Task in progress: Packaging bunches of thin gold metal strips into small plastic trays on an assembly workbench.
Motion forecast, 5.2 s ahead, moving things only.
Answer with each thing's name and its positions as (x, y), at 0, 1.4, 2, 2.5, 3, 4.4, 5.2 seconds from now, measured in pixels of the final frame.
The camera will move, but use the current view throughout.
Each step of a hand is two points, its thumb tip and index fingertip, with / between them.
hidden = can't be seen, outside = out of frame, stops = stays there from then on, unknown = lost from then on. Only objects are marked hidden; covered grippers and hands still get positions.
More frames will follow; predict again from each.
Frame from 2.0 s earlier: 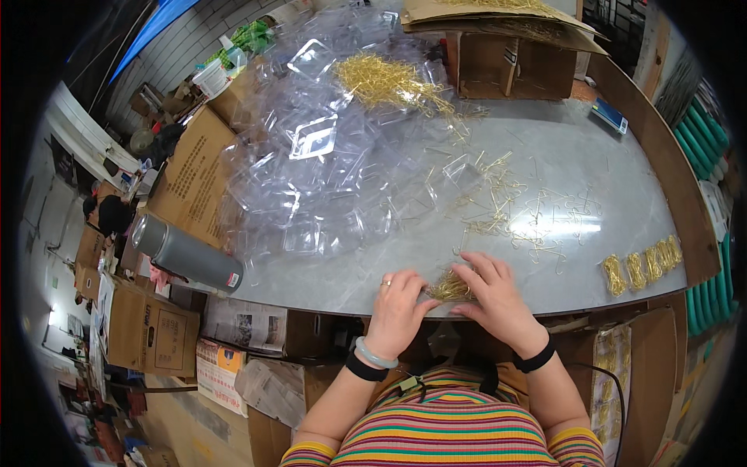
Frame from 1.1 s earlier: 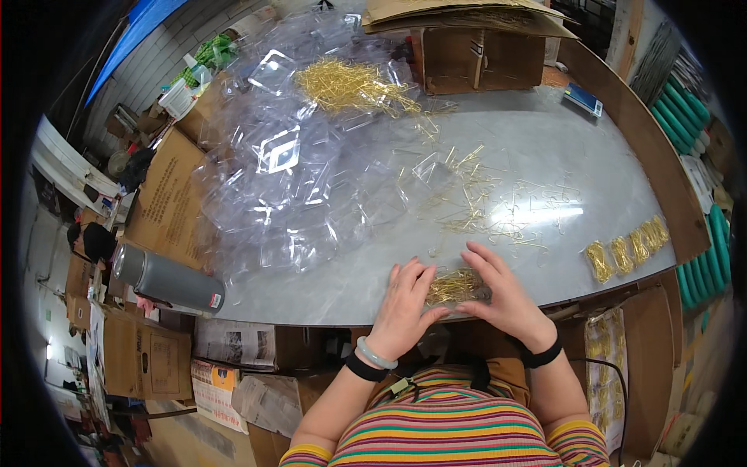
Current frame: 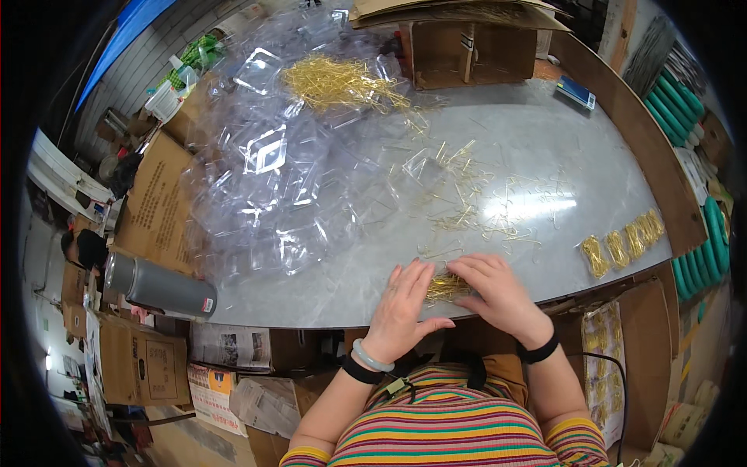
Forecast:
bunch of thin gold metal strips: (446, 287) (415, 297) (423, 285) (429, 275) (422, 289) (393, 293) (410, 299)
small clear plastic tray: hidden hidden hidden (274, 257) (362, 271) (402, 344) (411, 300)
left hand: (446, 317)/(432, 265) (418, 317)/(410, 260) (421, 312)/(422, 269) (285, 262)/(292, 271) (343, 280)/(352, 282) (390, 345)/(395, 322) (413, 322)/(390, 278)
right hand: (468, 297)/(451, 267) (432, 307)/(418, 279) (433, 307)/(421, 279) (451, 287)/(441, 263) (447, 299)/(432, 278) (422, 301)/(400, 279) (427, 302)/(421, 288)

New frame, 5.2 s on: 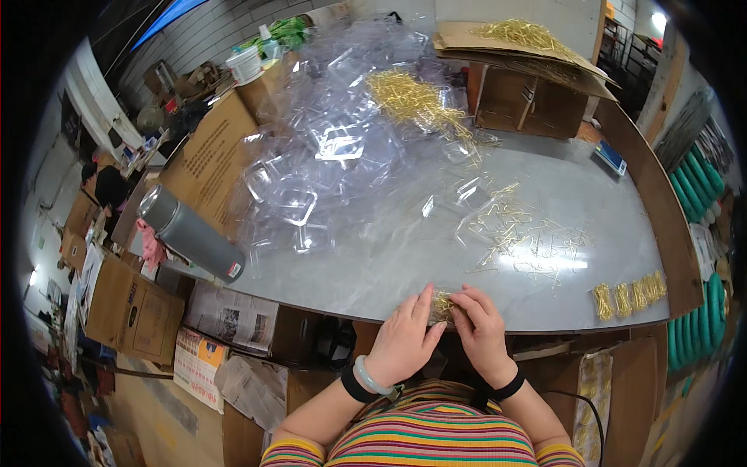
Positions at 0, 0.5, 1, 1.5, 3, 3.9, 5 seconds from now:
bunch of thin gold metal strips: (441, 306) (454, 303) (460, 302) (453, 304) (443, 307) (451, 308) (430, 277)
small clear plastic tray: (442, 307) (454, 304) (460, 304) (453, 306) (443, 311) (451, 311) (430, 278)
left hand: (439, 328)/(428, 284) (439, 325)/(429, 288) (446, 324)/(447, 288) (446, 329)/(442, 290) (429, 345)/(429, 305) (445, 341)/(442, 300) (403, 303)/(414, 270)
right hand: (455, 312)/(454, 298) (462, 321)/(464, 280) (461, 333)/(472, 297) (459, 318)/(469, 297) (431, 337)/(446, 296) (445, 326)/(452, 293) (574, 255)/(566, 230)

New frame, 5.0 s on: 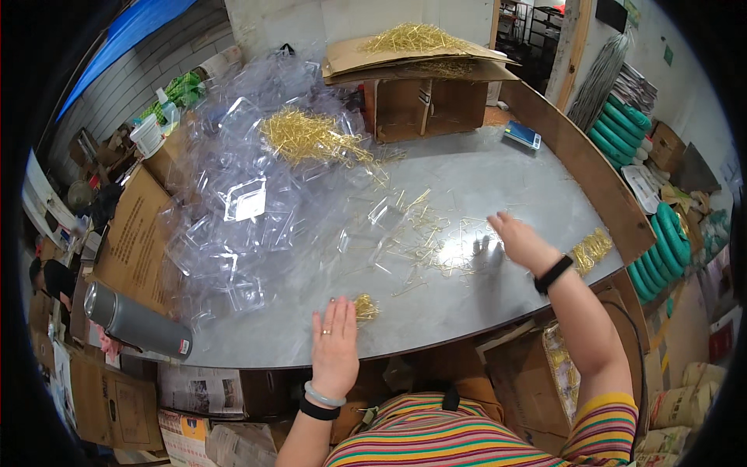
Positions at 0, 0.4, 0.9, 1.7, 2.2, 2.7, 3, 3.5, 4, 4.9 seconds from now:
bunch of thin gold metal strips: (364, 308) (343, 308) stops
small clear plastic tray: (364, 309) (343, 309) stops
small bunch of thin gold metal strips: (469, 251) (482, 242) (461, 286) (418, 316) (425, 318) (423, 317) (416, 323) (402, 325) (419, 318) hidden
left hand: (347, 338)/(348, 305) (389, 359)/(395, 325) (418, 336)/(404, 301) (418, 335)/(410, 295) (415, 336)/(417, 305) (412, 337)/(415, 303) (412, 335)/(412, 301) (405, 341)/(397, 290) (404, 337)/(409, 309) (398, 333)/(401, 303)
right hand: (508, 241)/(493, 220) (497, 235)/(497, 227) (461, 299)/(469, 265) (433, 326)/(421, 312) (437, 306)/(433, 295) (445, 321)/(433, 304) (426, 332)/(420, 296) (423, 333)/(412, 313) (431, 334)/(429, 308) (417, 336)/(405, 314)

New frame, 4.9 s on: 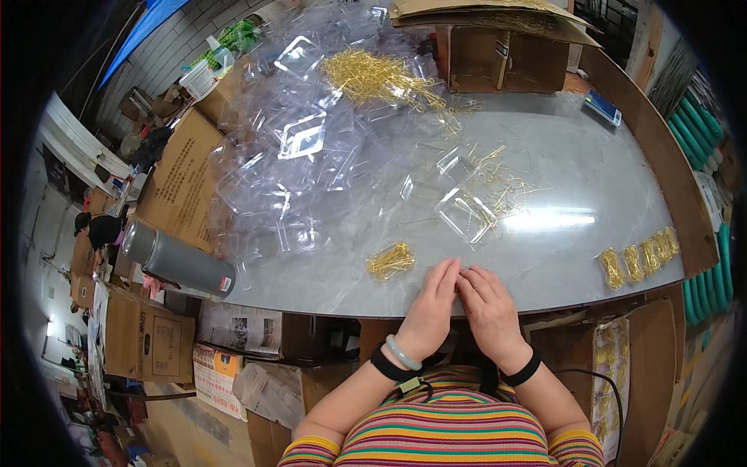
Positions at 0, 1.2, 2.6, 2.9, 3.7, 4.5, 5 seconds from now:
bunch of thin gold metal strips: (390, 260) (421, 301) (444, 384) (435, 391) (441, 338) (429, 325) (451, 291)
small clear plastic tray: (390, 262) (420, 304) (444, 380) (436, 387) (440, 336) (434, 320) (452, 291)
small bunch of thin gold metal strips: hidden (462, 289) (462, 289) (462, 289) (447, 285) hidden hidden
left hand: (449, 296)/(458, 263) (392, 310)/(401, 310) (427, 379)/(429, 351) (423, 388)/(428, 360) (417, 326)/(434, 319) (416, 311)/(418, 292) (446, 309)/(439, 272)
right hand: (468, 301)/(460, 276) (445, 323)/(441, 295) (447, 393)/(450, 376) (447, 389)/(454, 379) (468, 297)/(456, 276) (440, 333)/(435, 320) (461, 297)/(464, 273)

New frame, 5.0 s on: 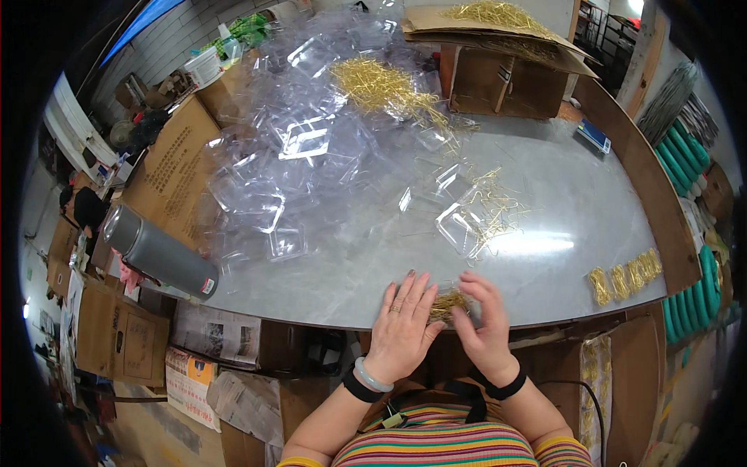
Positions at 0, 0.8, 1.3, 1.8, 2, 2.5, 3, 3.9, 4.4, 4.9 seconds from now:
bunch of thin gold metal strips: (447, 305) (447, 307) (443, 302) (430, 305) (426, 305) (419, 306) (443, 307) (570, 289) stops
small clear plastic tray: (448, 305) (449, 306) (443, 304) (429, 307) (427, 307) (418, 311) (442, 310) (570, 290) stops
empty clear plastic tray: (461, 229) (461, 229) (461, 229) (461, 229) (461, 229) (461, 229) (461, 229) (461, 229) (445, 236) (448, 229)
left hand: (439, 323)/(434, 286) (436, 324)/(436, 292) (435, 322)/(434, 291) (432, 325)/(416, 274) (431, 330)/(395, 265) (426, 332)/(397, 268) (435, 336)/(420, 272) (428, 328)/(407, 275) (415, 322)/(403, 273) (377, 297)/(376, 277)
right hand: (456, 311)/(460, 287) (473, 305)/(471, 289) (457, 315)/(454, 294) (432, 326)/(438, 282) (429, 322)/(438, 284) (416, 319)/(422, 287) (468, 297)/(471, 280) (584, 314)/(596, 305) (461, 268)/(462, 257) (505, 186)/(491, 175)

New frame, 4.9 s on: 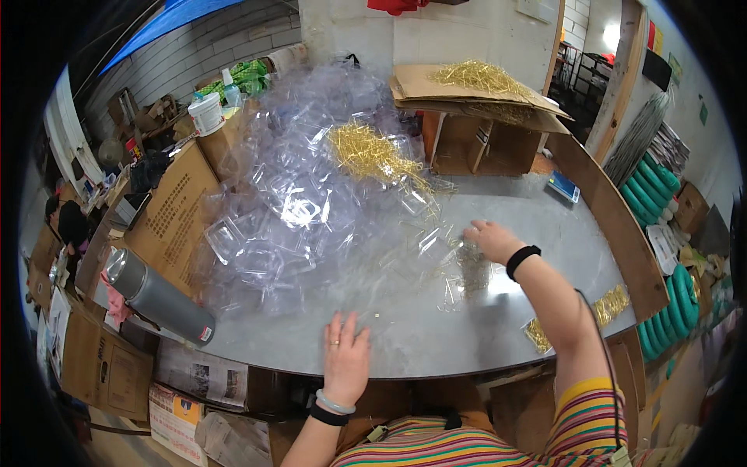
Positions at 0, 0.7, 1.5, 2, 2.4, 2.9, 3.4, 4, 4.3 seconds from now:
loose bunch of thin gold metal strips: (470, 266) (436, 333) (426, 352) (433, 346) (431, 347) (432, 350) (422, 345) (436, 342) (420, 349)
left hand: (366, 348)/(365, 330) (422, 364)/(414, 334) (417, 365)/(414, 325) (429, 365)/(425, 324) (426, 362)/(422, 325) (422, 363)/(422, 326) (402, 363)/(401, 323) (423, 357)/(428, 323) (417, 362)/(408, 318)
right hand: (479, 243)/(467, 233) (476, 328)/(473, 301) (425, 366)/(423, 334) (441, 360)/(437, 341) (440, 361)/(436, 330) (420, 369)/(432, 327) (439, 361)/(438, 335) (436, 352)/(435, 326) (426, 358)/(423, 333)

